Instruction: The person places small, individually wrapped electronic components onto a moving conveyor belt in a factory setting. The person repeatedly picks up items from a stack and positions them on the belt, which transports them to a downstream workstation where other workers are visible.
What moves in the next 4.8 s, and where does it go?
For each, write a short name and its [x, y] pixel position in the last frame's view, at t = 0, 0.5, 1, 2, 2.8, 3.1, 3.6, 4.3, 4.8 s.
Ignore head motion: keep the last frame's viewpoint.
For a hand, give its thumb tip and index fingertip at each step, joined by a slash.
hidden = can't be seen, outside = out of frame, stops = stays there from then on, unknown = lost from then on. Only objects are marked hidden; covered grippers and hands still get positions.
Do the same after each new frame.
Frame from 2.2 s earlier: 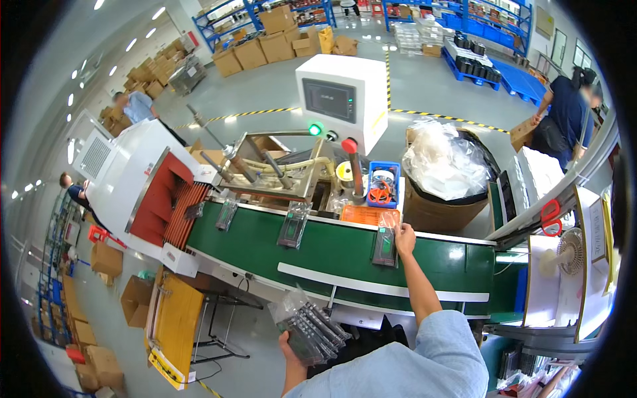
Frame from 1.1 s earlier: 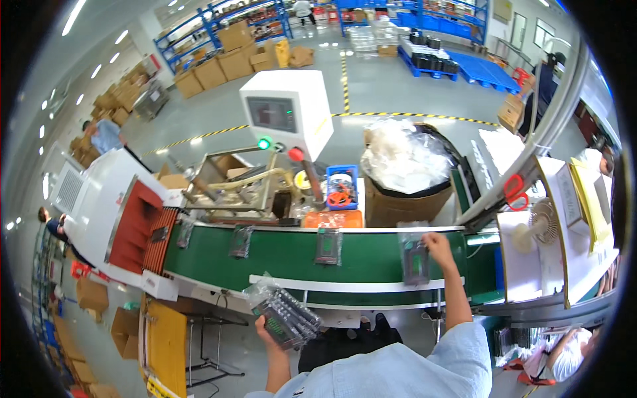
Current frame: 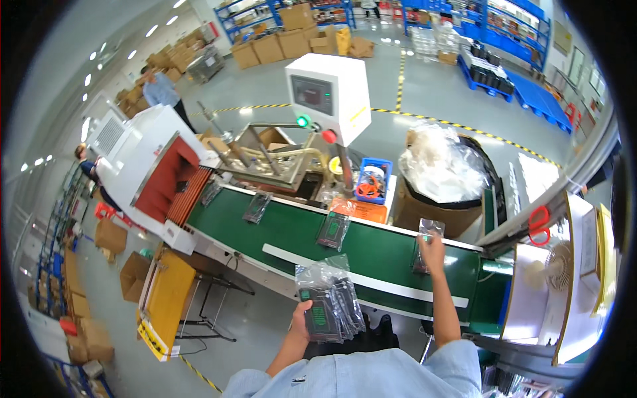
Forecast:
bagged black component: [426, 249] [265, 206] stops
bagged black component: hidden hidden [455, 269] [438, 249] [349, 227] stops
bagged black component: hidden hidden hidden hidden [311, 317] [312, 320] [463, 289] [436, 253] [440, 245]
bagged black component: [323, 303] [318, 313] [286, 300] [315, 307] [301, 308] [303, 308] [298, 286] [333, 294] [340, 292]
left hand: [309, 302]/[323, 297] [310, 310]/[323, 302] [270, 295]/[292, 285] [309, 302]/[324, 297] [299, 304]/[308, 299] [299, 301]/[307, 297] [285, 274]/[301, 272] [319, 286]/[332, 283] [335, 292]/[339, 285]
right hand: [419, 240]/[427, 238] [346, 293]/[347, 295] [470, 247]/[468, 251] [431, 237]/[438, 238] [331, 307]/[332, 306] [332, 312]/[333, 312] [482, 271]/[481, 272] [445, 240]/[446, 243] [371, 285]/[366, 286]

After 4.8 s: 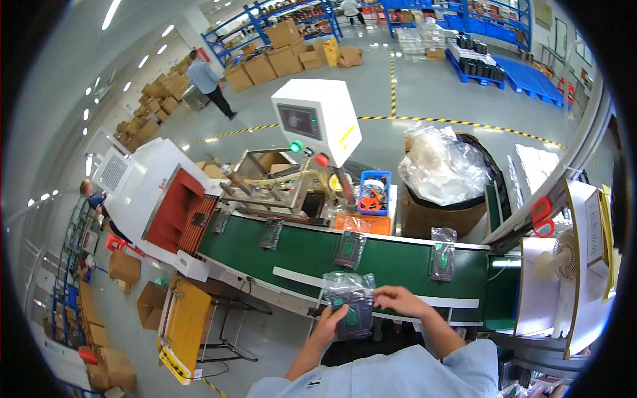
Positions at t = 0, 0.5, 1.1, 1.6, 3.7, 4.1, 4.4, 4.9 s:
bagged black component: hidden [360, 327] [491, 259] [496, 259] [423, 256] stops
bagged black component: [349, 306] [333, 310] [313, 295] [318, 298] [339, 324] [370, 323] [381, 319] [486, 255]
left hand: [345, 308]/[349, 300] [333, 304]/[341, 298] [297, 290]/[307, 284] [300, 293]/[309, 289] [341, 328]/[349, 320] [367, 319]/[375, 311] [368, 303]/[375, 300] [344, 306]/[348, 305]
right hand: [379, 297]/[374, 299] [373, 307]/[374, 308] [505, 241]/[504, 244] [505, 242]/[505, 243] [379, 304]/[378, 296] [387, 317]/[385, 313] [397, 311]/[396, 308] [501, 244]/[500, 243]

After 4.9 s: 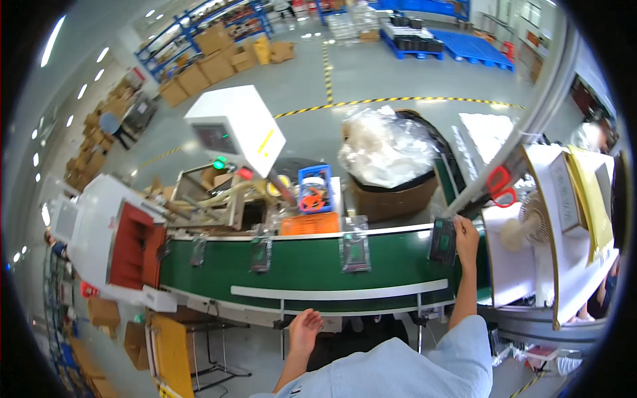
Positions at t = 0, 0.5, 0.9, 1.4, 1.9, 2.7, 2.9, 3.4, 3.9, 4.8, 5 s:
bagged black component: [442, 240] [420, 240] [397, 242] [409, 261] stops
bagged black component: hidden hidden hidden hidden hidden hidden hidden hidden hidden [356, 321] [375, 302]
bagged black component: hidden hidden hidden hidden [484, 336] [459, 359] [451, 356] [374, 358] [309, 361] [309, 283] [299, 266]
left hand: [305, 314]/[310, 312] [311, 321]/[316, 321] [305, 336]/[311, 335] [330, 349]/[337, 346] [466, 339]/[464, 330] [454, 355]/[453, 351] [440, 358]/[442, 353] [358, 373]/[365, 352] [310, 375]/[318, 360] [306, 296]/[314, 286] [295, 282]/[299, 275]
right hand: [458, 221]/[457, 220] [428, 224]/[428, 225] [409, 223]/[412, 224] [401, 326]/[401, 321] [478, 359]/[476, 361] [479, 372]/[478, 371] [458, 375]/[458, 364] [377, 367]/[386, 345] [337, 348]/[337, 341] [364, 299]/[362, 296] [385, 280]/[382, 279]

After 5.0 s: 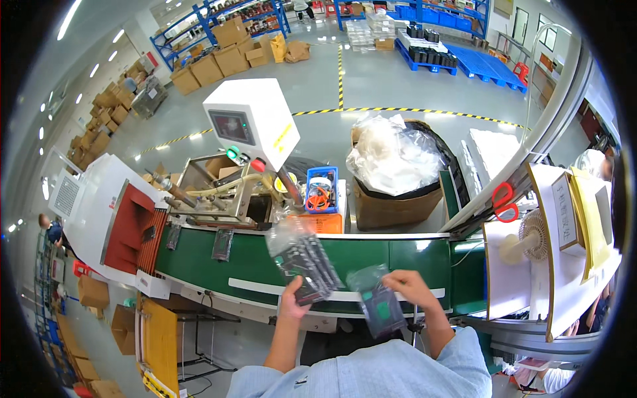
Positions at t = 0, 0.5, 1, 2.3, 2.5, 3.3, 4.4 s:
bagged black component: [378, 303] [403, 252] [303, 248] stops
bagged black component: hidden hidden hidden [257, 306] [295, 304] [399, 252] [276, 249]
bagged black component: [304, 263] [287, 297] [291, 304] [282, 284] [284, 271] [268, 295] [297, 297]
left hand: [298, 278]/[302, 272] [281, 314]/[288, 303] [290, 321]/[296, 311] [283, 298]/[287, 288] [280, 282]/[285, 275] [260, 311]/[274, 299] [293, 311]/[299, 303]
right hand: [387, 283]/[385, 282] [413, 237]/[412, 238] [353, 252]/[352, 250] [325, 294]/[326, 288] [349, 289]/[347, 285] [415, 238]/[421, 236] [319, 285]/[316, 286]

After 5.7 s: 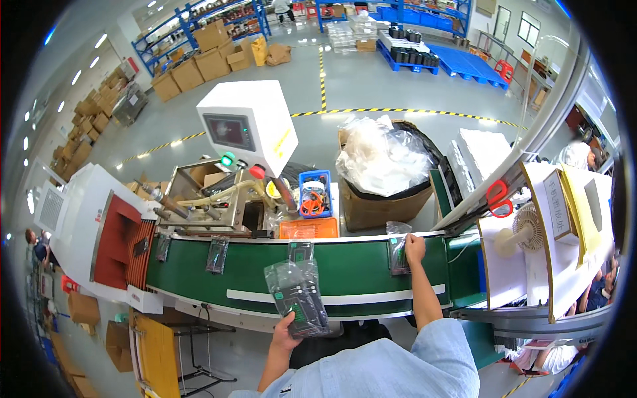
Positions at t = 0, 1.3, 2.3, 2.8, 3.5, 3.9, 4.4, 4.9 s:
bagged black component: [399, 251] [277, 262] stops
bagged black component: hidden [320, 331] [407, 248] [397, 243] [375, 252] stops
bagged black component: [296, 300] [287, 297] [296, 301] [304, 308] [303, 324] [311, 315] [372, 287] [444, 245]
left hand: [290, 313]/[301, 306] [293, 302]/[303, 292] [298, 315]/[302, 302] [312, 320]/[313, 309] [307, 331]/[311, 325] [313, 325]/[317, 320] [341, 311]/[344, 303] [323, 319]/[326, 314]
right hand: [408, 235]/[409, 238] [338, 307]/[335, 306] [415, 232]/[416, 233] [392, 235]/[399, 230] [334, 282]/[334, 275] [351, 271]/[349, 260] [389, 271]/[386, 271] [446, 225]/[446, 227]

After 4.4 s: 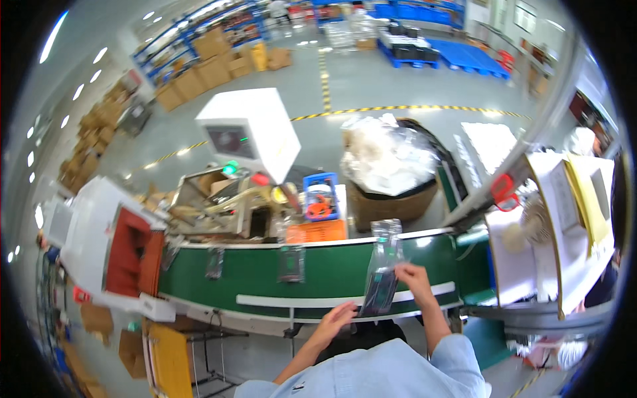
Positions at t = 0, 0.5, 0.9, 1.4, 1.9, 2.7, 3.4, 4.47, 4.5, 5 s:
bagged black component: [379, 289] [453, 244] [422, 247] [409, 244] [424, 264] hidden hidden hidden hidden hidden
stack of bagged black components: hidden hidden hidden hidden [520, 335] [521, 330] [520, 334] [509, 354] [507, 355] [484, 376]
left hand: [350, 313]/[353, 305] [333, 321]/[336, 316] [336, 326]/[340, 321] [310, 339]/[315, 334] [390, 355]/[393, 357] [518, 316]/[505, 310] [514, 323]/[504, 311] [493, 358]/[488, 334] [492, 360]/[487, 336] [462, 370]/[454, 360]
right hand: [398, 272]/[395, 272] [456, 223]/[456, 225] [430, 230]/[430, 231] [415, 235]/[424, 234] [434, 370]/[433, 369] [518, 339]/[510, 336] [517, 343]/[513, 337] [512, 357]/[511, 347] [510, 360]/[510, 349] [490, 375]/[488, 356]

